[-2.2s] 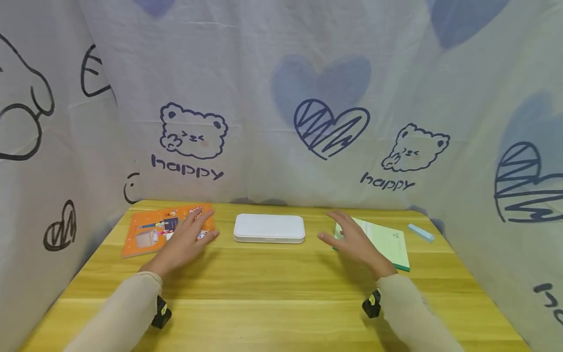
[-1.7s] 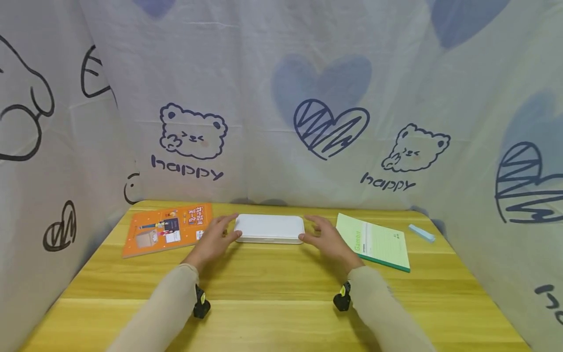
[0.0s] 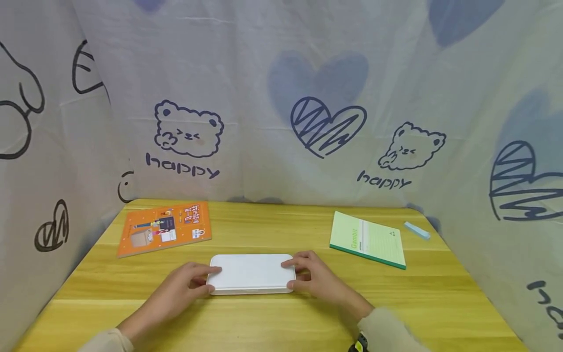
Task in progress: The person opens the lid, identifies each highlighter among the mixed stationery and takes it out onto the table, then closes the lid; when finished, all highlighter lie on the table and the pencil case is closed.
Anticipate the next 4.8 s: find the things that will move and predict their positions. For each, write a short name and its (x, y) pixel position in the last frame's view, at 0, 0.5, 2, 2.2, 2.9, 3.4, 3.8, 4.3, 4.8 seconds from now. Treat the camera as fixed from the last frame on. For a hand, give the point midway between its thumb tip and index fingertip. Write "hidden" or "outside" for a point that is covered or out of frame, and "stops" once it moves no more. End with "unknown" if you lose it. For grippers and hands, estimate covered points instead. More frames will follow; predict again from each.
left hand: (221, 275) (212, 282) (227, 283) (226, 279) (222, 255) (220, 256) (222, 271) (220, 270) (221, 276)
right hand: (282, 269) (277, 277) (268, 279) (267, 277) (291, 268) (280, 264) (272, 264) (269, 268) (258, 274)

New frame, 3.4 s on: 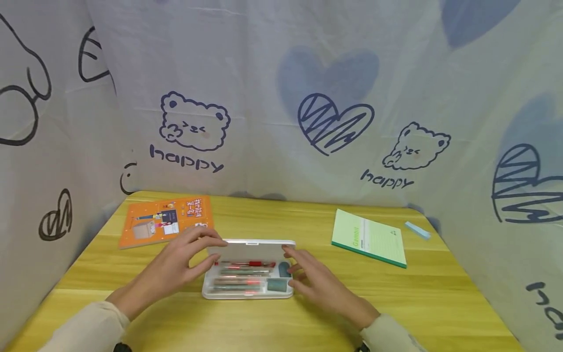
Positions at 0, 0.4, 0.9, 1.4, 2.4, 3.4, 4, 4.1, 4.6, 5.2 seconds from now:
green highlighter: (245, 273) (245, 273) (245, 273) (245, 273) (235, 269) (322, 274) stops
left hand: (225, 250) (226, 266) (224, 265) (225, 271) stops
right hand: (283, 260) (276, 260) (272, 264) (261, 270) (255, 263) (332, 271) stops

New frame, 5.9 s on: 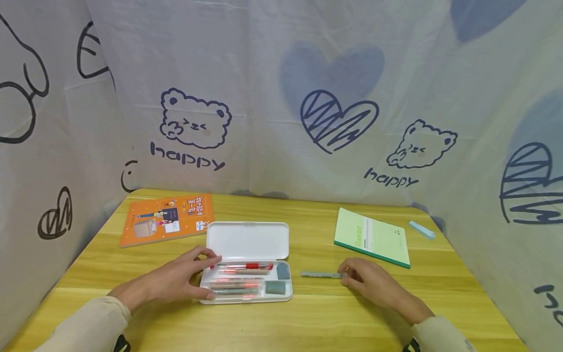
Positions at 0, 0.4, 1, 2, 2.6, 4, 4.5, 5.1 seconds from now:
orange highlighter: (244, 272) (244, 272) (244, 272) (244, 272) (244, 272) (262, 257) (322, 275) (328, 292)
right hand: (333, 271) (333, 271) (334, 272) (300, 259) (265, 269) (279, 255) (334, 270) (339, 285)

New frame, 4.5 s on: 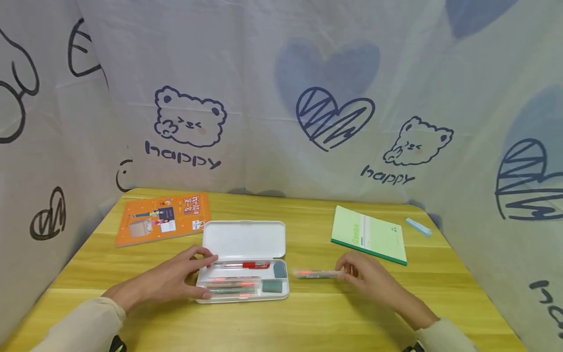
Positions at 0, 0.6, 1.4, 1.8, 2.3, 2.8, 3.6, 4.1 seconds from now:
orange highlighter: (318, 274) (325, 291) (323, 291) (323, 296) stops
orange highlighter: (234, 280) (234, 280) (234, 280) (234, 280) (234, 280) (234, 280) (256, 261) (324, 276)
right hand: (331, 268) (335, 283) (336, 277) (314, 264) (260, 273) (247, 275) (276, 258) (339, 273)

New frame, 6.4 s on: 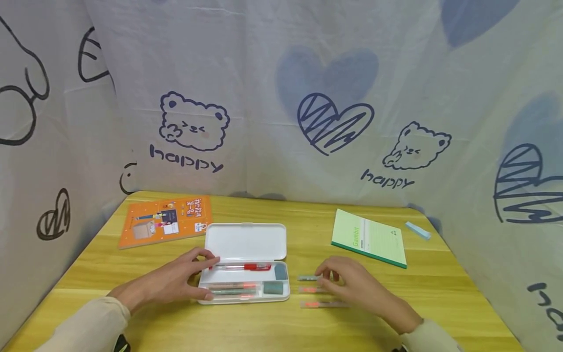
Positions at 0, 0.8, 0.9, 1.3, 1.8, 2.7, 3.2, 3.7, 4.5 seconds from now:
orange highlighter: (234, 285) (234, 285) (234, 285) (234, 285) (234, 285) (234, 285) (234, 285) (233, 286) (255, 270)
right hand: (312, 274) (254, 283) (253, 283) (254, 280) (254, 279) (253, 283) (247, 286) (255, 287) (277, 264)

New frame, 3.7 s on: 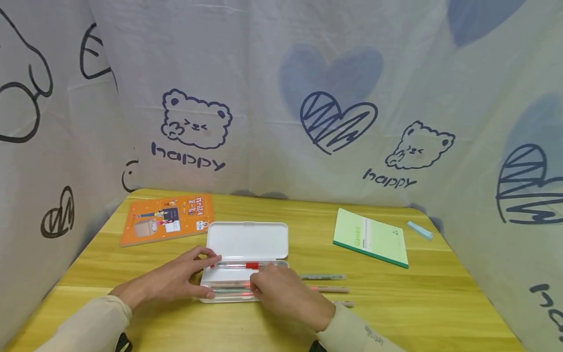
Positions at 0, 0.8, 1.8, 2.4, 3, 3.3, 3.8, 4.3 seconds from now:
orange highlighter: (235, 285) (257, 269) (383, 276) (380, 276) (382, 280) stops
right hand: (257, 286) (279, 263) (390, 274) (385, 274) (387, 275) (387, 275) (387, 275) (385, 265)

